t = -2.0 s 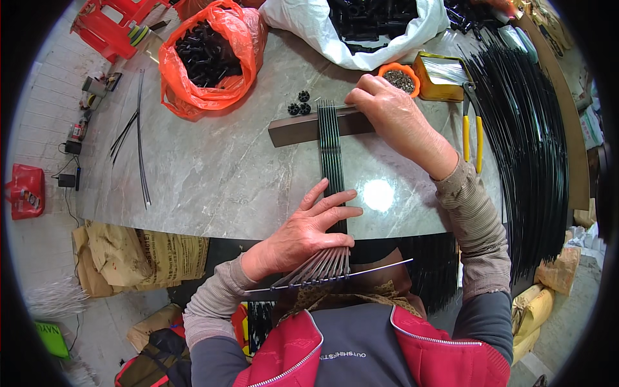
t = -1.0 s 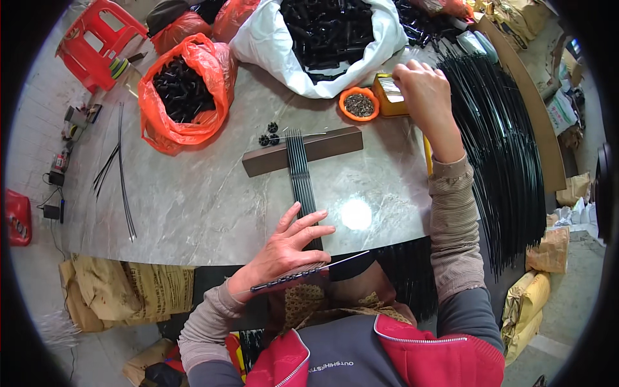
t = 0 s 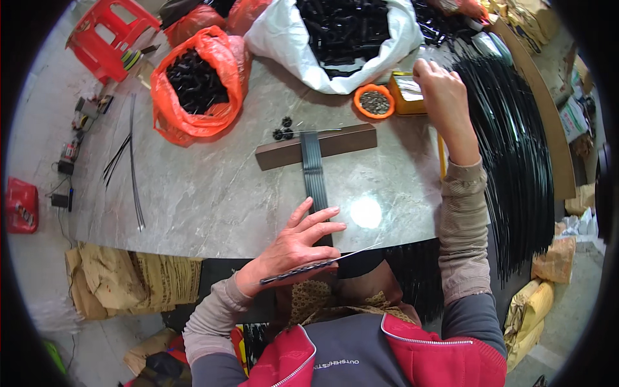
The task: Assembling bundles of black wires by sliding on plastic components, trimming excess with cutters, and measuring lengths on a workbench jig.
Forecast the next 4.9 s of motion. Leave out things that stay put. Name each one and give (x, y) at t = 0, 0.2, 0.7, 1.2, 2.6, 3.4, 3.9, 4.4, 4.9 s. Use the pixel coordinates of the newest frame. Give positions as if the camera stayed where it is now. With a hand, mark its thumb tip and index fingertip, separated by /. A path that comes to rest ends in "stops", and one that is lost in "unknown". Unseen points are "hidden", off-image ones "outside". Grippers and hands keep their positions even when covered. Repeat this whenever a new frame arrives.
thin silver tie wire: (406, 73) (383, 85) (318, 123) (320, 124) (320, 125) (317, 124) stops
right hand: (417, 76)/(422, 75) (373, 93)/(368, 86) (349, 121)/(342, 118) (351, 121)/(344, 119) (346, 123)/(341, 118) (345, 123)/(338, 119) stops

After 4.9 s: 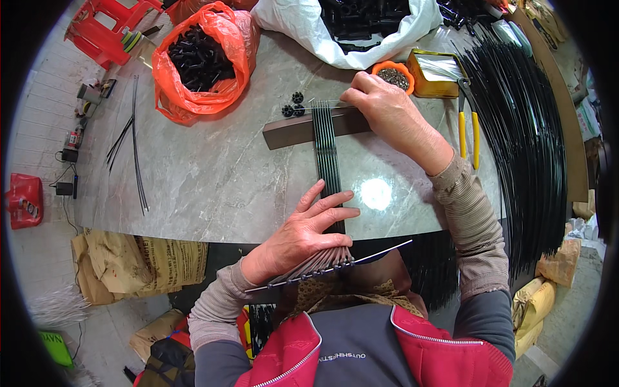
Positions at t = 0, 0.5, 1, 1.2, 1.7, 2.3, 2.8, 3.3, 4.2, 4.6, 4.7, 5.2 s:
bundle of black wire ribs: (329, 177) (328, 177) (329, 178) (329, 178) (328, 178) (329, 177) (330, 178) (330, 179) (327, 179) (312, 224) (252, 221) (194, 285)
thin silver tie wire: (328, 101) (326, 102) (327, 101) (326, 101) (325, 101) (325, 101) (321, 102) (304, 103) hidden hidden hidden hidden
right hand: (361, 103)/(351, 97) (361, 104)/(349, 97) (361, 104)/(348, 97) (361, 104)/(348, 96) (361, 103)/(349, 96) (359, 104)/(347, 97) (357, 104)/(343, 94) (349, 112)/(331, 97) (335, 127)/(299, 117) (350, 132)/(324, 131) (354, 151)/(327, 152) (373, 295)/(352, 288)

